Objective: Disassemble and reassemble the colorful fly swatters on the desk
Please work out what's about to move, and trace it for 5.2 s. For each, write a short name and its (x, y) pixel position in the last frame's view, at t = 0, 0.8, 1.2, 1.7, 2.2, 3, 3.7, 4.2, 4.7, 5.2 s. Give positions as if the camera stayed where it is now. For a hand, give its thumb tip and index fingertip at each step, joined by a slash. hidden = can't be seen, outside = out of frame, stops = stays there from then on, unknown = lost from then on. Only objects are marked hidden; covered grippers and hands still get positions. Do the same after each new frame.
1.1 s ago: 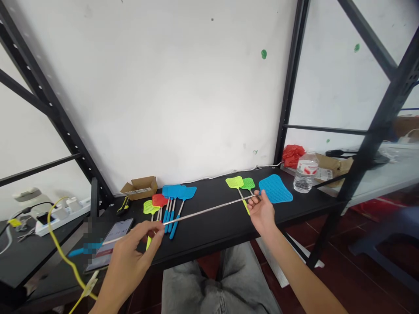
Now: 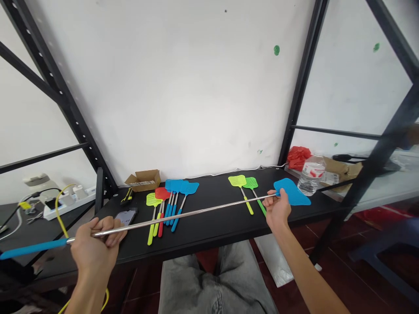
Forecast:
blue telescopic fly swatter: (170, 218) (181, 215) (190, 214) (192, 215) (208, 211) (218, 211) (233, 210) (237, 214) (230, 185) (230, 193)
left hand: (102, 216)/(100, 239) (128, 212)/(129, 236) (125, 214)/(122, 236) (132, 216)/(129, 238) (153, 213)/(154, 237) (150, 217)/(149, 238) (179, 218)/(176, 242) (210, 235)/(208, 259) (193, 226)/(193, 219) (191, 230)/(191, 223)
right hand: (281, 190)/(271, 194) (271, 187)/(259, 192) (276, 189)/(264, 193) (279, 189)/(265, 196) (269, 188)/(255, 194) (278, 190)/(264, 196) (260, 193)/(244, 199) (240, 203)/(228, 212) (233, 202)/(231, 200) (237, 205)/(239, 195)

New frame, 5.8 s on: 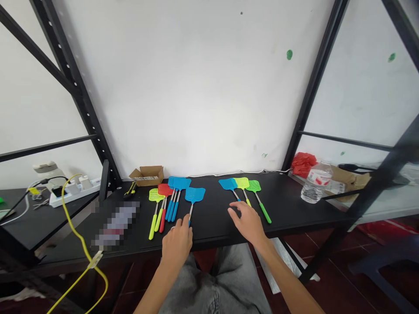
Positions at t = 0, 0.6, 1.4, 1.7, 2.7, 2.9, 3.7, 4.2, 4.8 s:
blue telescopic fly swatter: (192, 208) (231, 209) (219, 223) (219, 224) (222, 221) (222, 220) stops
left hand: (189, 228)/(189, 217) (215, 237)/(220, 221) (217, 230)/(214, 244) (217, 230)/(211, 246) (208, 234)/(201, 247) (210, 234)/(207, 242) (209, 231)/(205, 242) (210, 232)/(204, 243) (208, 232)/(202, 244)
right hand: (232, 209)/(230, 206) (233, 201)/(225, 202) (221, 211)/(218, 219) (223, 211)/(219, 218) (247, 193)/(242, 201) (232, 203)/(226, 212) (221, 211)/(214, 222) (227, 206)/(220, 216) (233, 201)/(228, 209)

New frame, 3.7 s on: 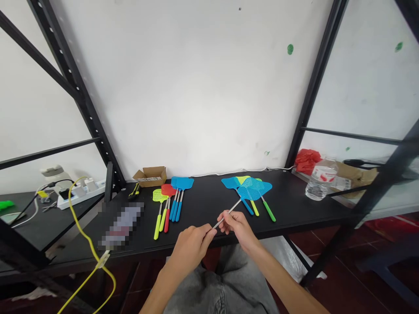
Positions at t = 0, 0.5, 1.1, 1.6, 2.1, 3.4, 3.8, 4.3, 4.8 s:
blue telescopic fly swatter: (225, 218) (225, 218) (224, 217) (225, 216) (223, 212) (233, 209) (233, 207) (235, 206) (229, 206)
left hand: (213, 231)/(209, 241) (214, 231)/(209, 243) (212, 231)/(206, 244) (204, 231)/(197, 243) (200, 226)/(196, 235) (206, 227)/(202, 239) (203, 227)/(197, 240) (191, 227)/(182, 239) (177, 226)/(175, 233)
right hand: (224, 210)/(218, 221) (230, 205)/(224, 215) (236, 200)/(231, 208) (254, 193)/(251, 198) (254, 192)/(247, 197) (234, 201)/(229, 209) (242, 196)/(237, 204) (259, 190)/(254, 196) (260, 190)/(256, 195)

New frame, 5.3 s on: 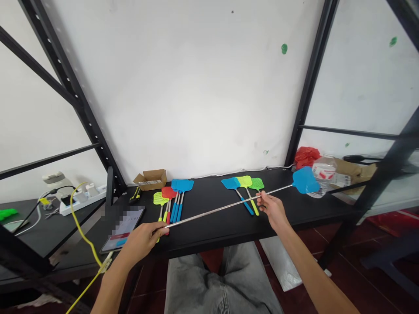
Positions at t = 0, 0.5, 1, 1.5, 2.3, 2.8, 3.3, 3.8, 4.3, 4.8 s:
blue telescopic fly swatter: (219, 209) (207, 200) (189, 204) (168, 209) (166, 210) (168, 213) (171, 216) (173, 216) (173, 222) (175, 222)
left hand: (167, 227)/(168, 231) (176, 219)/(178, 214) (169, 207)/(174, 213) (162, 208)/(162, 216) (151, 212)/(154, 214) (142, 208)/(150, 216) (159, 211)/(158, 228) (166, 209)/(166, 229) (179, 210)/(182, 231) (179, 211)/(179, 233)
right hand: (262, 190)/(258, 194) (263, 188)/(258, 192) (254, 190)/(249, 193) (252, 191)/(245, 193) (256, 189)/(250, 191) (265, 188)/(256, 190) (275, 186)/(267, 192) (276, 186)/(264, 193) (265, 190)/(251, 196) (270, 185)/(259, 190)

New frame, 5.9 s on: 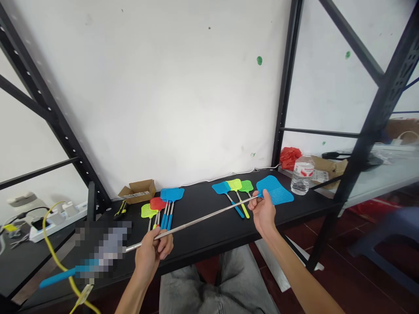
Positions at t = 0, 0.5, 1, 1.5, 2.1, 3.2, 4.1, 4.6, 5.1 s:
blue telescopic fly swatter: (179, 229) (178, 228) (178, 229) (178, 230) (178, 231) (203, 217) (211, 219) (210, 221) (210, 227)
left hand: (162, 225)/(160, 251) (162, 225)/(159, 252) (161, 226)/(159, 252) (164, 225)/(161, 252) (166, 226)/(163, 252) (162, 223)/(162, 245) (170, 229)/(167, 252) (171, 229)/(168, 253) (183, 232)/(181, 255)
right hand: (265, 188)/(256, 195) (266, 189)/(255, 196) (266, 189)/(255, 196) (264, 190)/(255, 197) (262, 192)/(250, 199) (257, 190)/(248, 197) (262, 191)/(254, 199) (260, 193)/(251, 201) (245, 205)/(232, 212)

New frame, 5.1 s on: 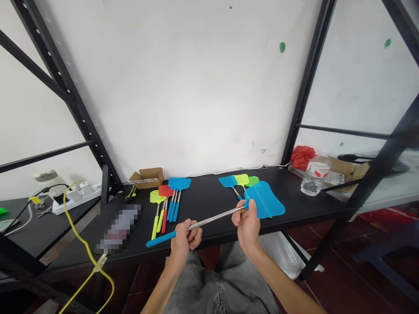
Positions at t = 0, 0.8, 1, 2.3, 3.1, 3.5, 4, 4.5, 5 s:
blue telescopic fly swatter: (217, 217) (233, 204) (237, 203) (236, 203) (220, 198) (221, 197) (223, 196) (228, 197) (229, 194)
left hand: (191, 219)/(188, 240) (186, 214)/(183, 235) (190, 218)/(182, 241) (226, 239)/(226, 251) (219, 240)/(220, 247) (219, 241)/(221, 249) (220, 243)/(222, 250) (222, 244)/(223, 252) (223, 246)/(224, 255)
right hand: (254, 199)/(240, 205) (275, 185)/(255, 188) (276, 184)/(264, 186) (220, 220)/(214, 227) (225, 212)/(221, 203) (227, 210)/(222, 201) (229, 208)/(225, 199) (230, 209)/(228, 196) (229, 211)/(231, 192)

